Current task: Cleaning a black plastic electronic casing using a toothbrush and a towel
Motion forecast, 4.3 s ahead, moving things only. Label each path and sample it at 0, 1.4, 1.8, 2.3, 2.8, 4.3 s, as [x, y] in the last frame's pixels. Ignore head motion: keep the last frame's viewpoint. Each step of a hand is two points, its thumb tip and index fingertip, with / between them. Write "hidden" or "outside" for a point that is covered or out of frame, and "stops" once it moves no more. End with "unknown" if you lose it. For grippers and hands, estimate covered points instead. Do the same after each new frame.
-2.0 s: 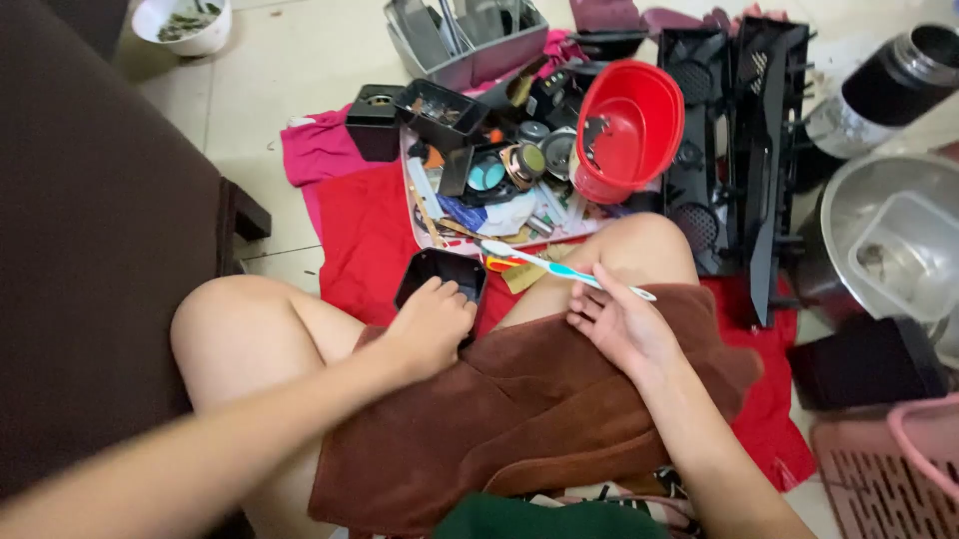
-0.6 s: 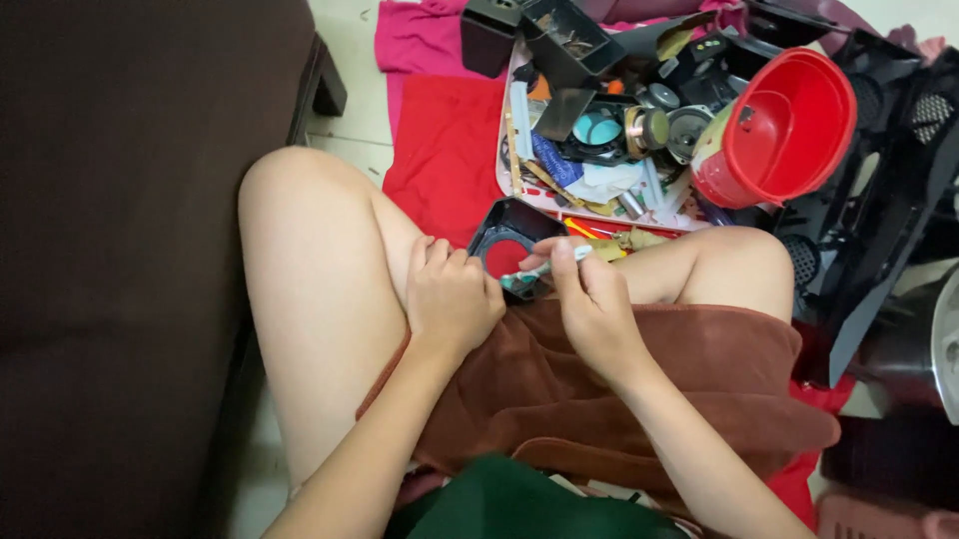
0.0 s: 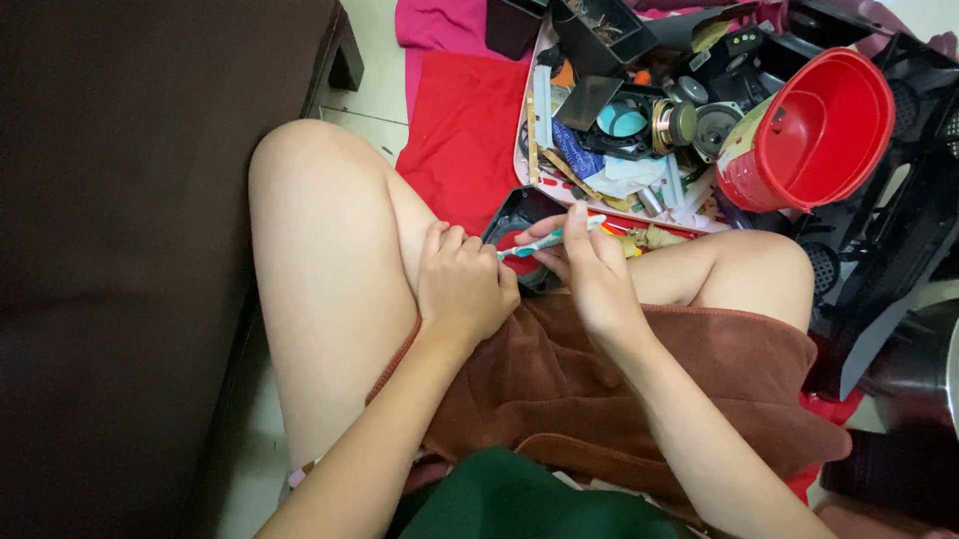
white and teal toothbrush: [548, 240] [552, 257] [562, 254] [563, 240] [545, 238] [535, 237]
right hand: [587, 202]/[532, 229] [548, 237]/[515, 263] [563, 232]/[527, 261] [594, 202]/[541, 236] [563, 200]/[519, 233] [544, 206]/[511, 238]

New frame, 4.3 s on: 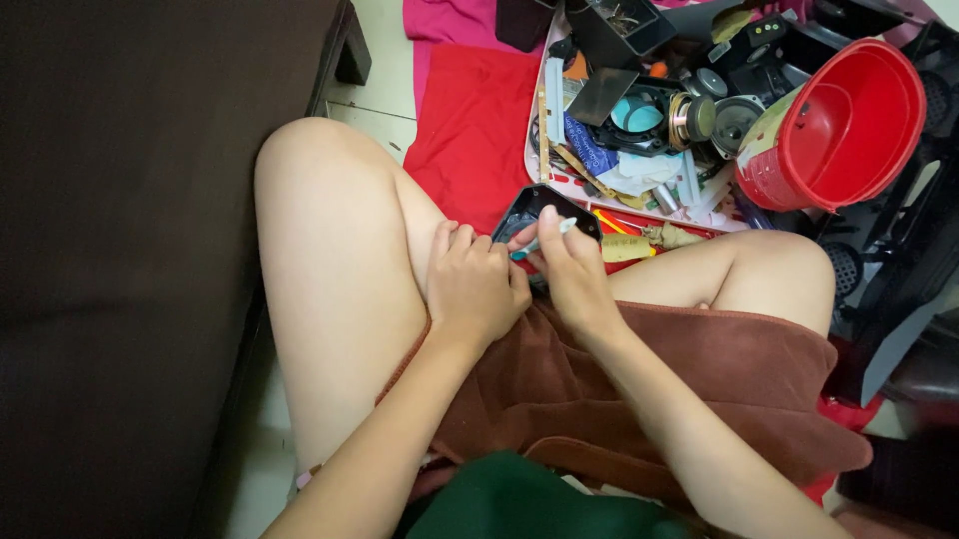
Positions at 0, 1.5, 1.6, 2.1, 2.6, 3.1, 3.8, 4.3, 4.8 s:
white and teal toothbrush: [541, 240] [536, 231] [530, 238] [570, 239] [530, 230] [554, 214] [554, 226] [541, 220] [570, 206]
right hand: [551, 209]/[516, 241] [536, 204]/[507, 226] [517, 220]/[494, 238] [577, 211]/[561, 224] [524, 216]/[509, 230] [585, 184]/[558, 202] [560, 216]/[546, 220] [541, 211]/[529, 214] [582, 185]/[559, 197]

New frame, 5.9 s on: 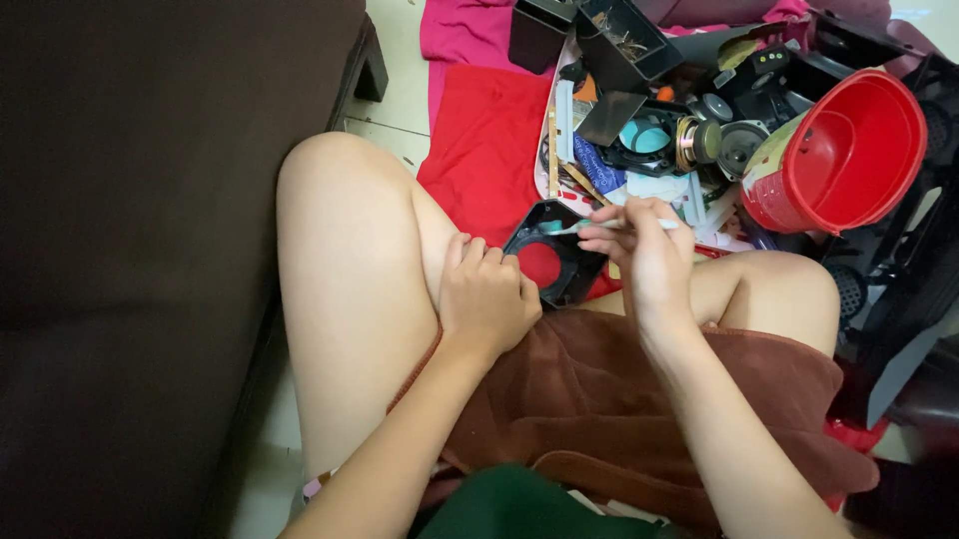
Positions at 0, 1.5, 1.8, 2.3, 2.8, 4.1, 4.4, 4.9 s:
white and teal toothbrush: [605, 226] [616, 242] [603, 219] [564, 223] [607, 239] [592, 260] [585, 276] [590, 271]
right hand: [639, 197]/[622, 215] [639, 209]/[621, 231] [625, 183]/[604, 206] [562, 191]/[547, 219] [618, 202]/[594, 234] [581, 187]/[581, 267] [552, 237]/[564, 300] [567, 219]/[571, 286]

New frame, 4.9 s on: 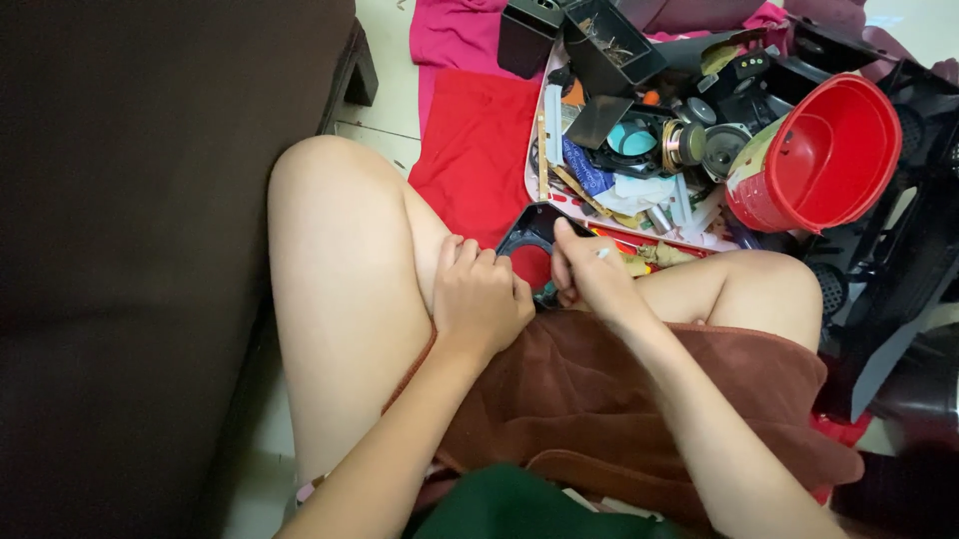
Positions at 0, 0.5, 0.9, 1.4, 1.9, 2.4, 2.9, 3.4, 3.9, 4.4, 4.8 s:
white and teal toothbrush: [581, 269] [579, 259] [596, 274] [583, 278] [558, 265] [571, 265] [590, 299] [604, 308] [554, 275] [555, 272] [588, 304]
black plastic speaker casing: [541, 253] [538, 255] [545, 259] [547, 260] [541, 254] [538, 257] [561, 269] [567, 265] [543, 261] [542, 261] [560, 271]
left hand: [510, 274]/[499, 270] [507, 275]/[499, 272] [510, 277]/[500, 273] [511, 278]/[500, 277] [511, 272]/[501, 274] [506, 275]/[498, 274] [517, 306]/[509, 298] [518, 309]/[511, 305] [518, 299]/[511, 285] [517, 293]/[508, 278] [524, 299]/[517, 290]
right hand: [558, 219]/[563, 285] [582, 183]/[578, 263] [606, 201]/[598, 279] [587, 219]/[574, 292] [541, 209]/[540, 282] [560, 197]/[565, 282] [571, 247]/[572, 315] [579, 263]/[579, 328] [536, 218]/[541, 291] [524, 214]/[537, 286] [568, 248]/[571, 320]

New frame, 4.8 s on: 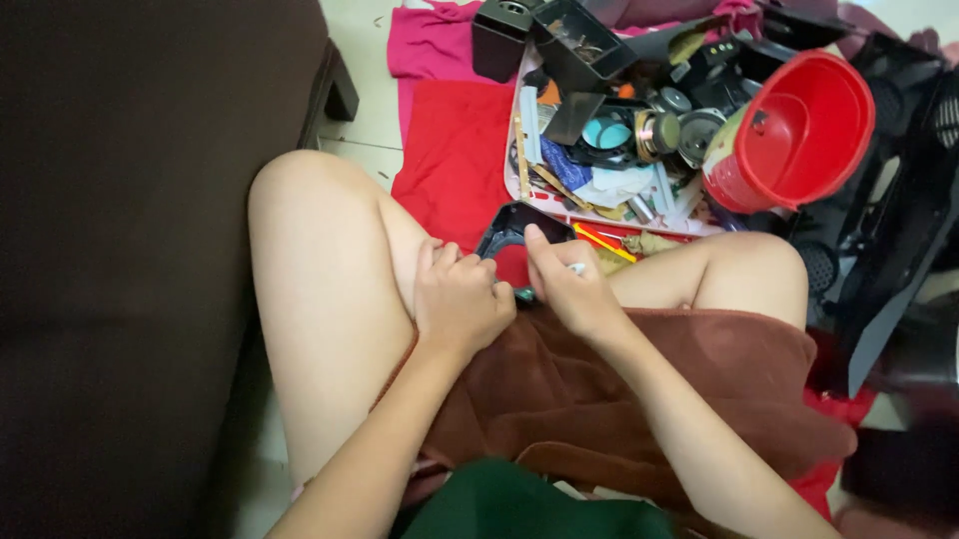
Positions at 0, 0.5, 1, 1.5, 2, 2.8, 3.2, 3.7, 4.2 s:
white and teal toothbrush: [551, 281] [677, 275] [701, 290] [756, 302] [670, 242] [611, 246] [589, 278] [601, 257] [606, 249]
black plastic speaker casing: [523, 253] [556, 270] [554, 263] [572, 262] [551, 264] [531, 257] stops
left hand: [493, 285]/[487, 277] [539, 282]/[503, 297] [605, 304]/[576, 298] [535, 264]/[532, 268] [495, 268]/[477, 260] [485, 280]/[471, 286] [484, 280]/[474, 282] stops
right hand: [527, 230]/[537, 299] [761, 239]/[677, 273] [759, 312]/[729, 292] [761, 312]/[727, 283] [687, 291]/[671, 264] [624, 249]/[640, 257] [605, 276]/[622, 279] [600, 256]/[636, 269] [606, 246]/[641, 263]

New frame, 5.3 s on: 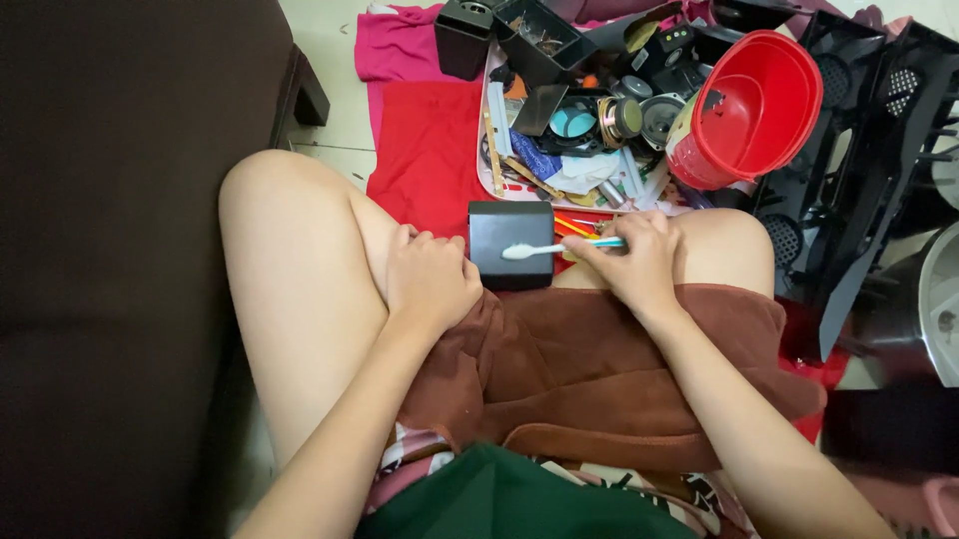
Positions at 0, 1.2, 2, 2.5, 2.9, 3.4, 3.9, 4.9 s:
white and teal toothbrush: [566, 247] [576, 226] [564, 238] [571, 229] [554, 253] [574, 225] [562, 238] [566, 235]
right hand: [565, 241]/[601, 249] [575, 219]/[613, 235] [565, 233]/[603, 238] [575, 224]/[609, 234] [558, 246]/[596, 245] [577, 218]/[611, 233] [565, 231]/[602, 238] [571, 229]/[608, 238]

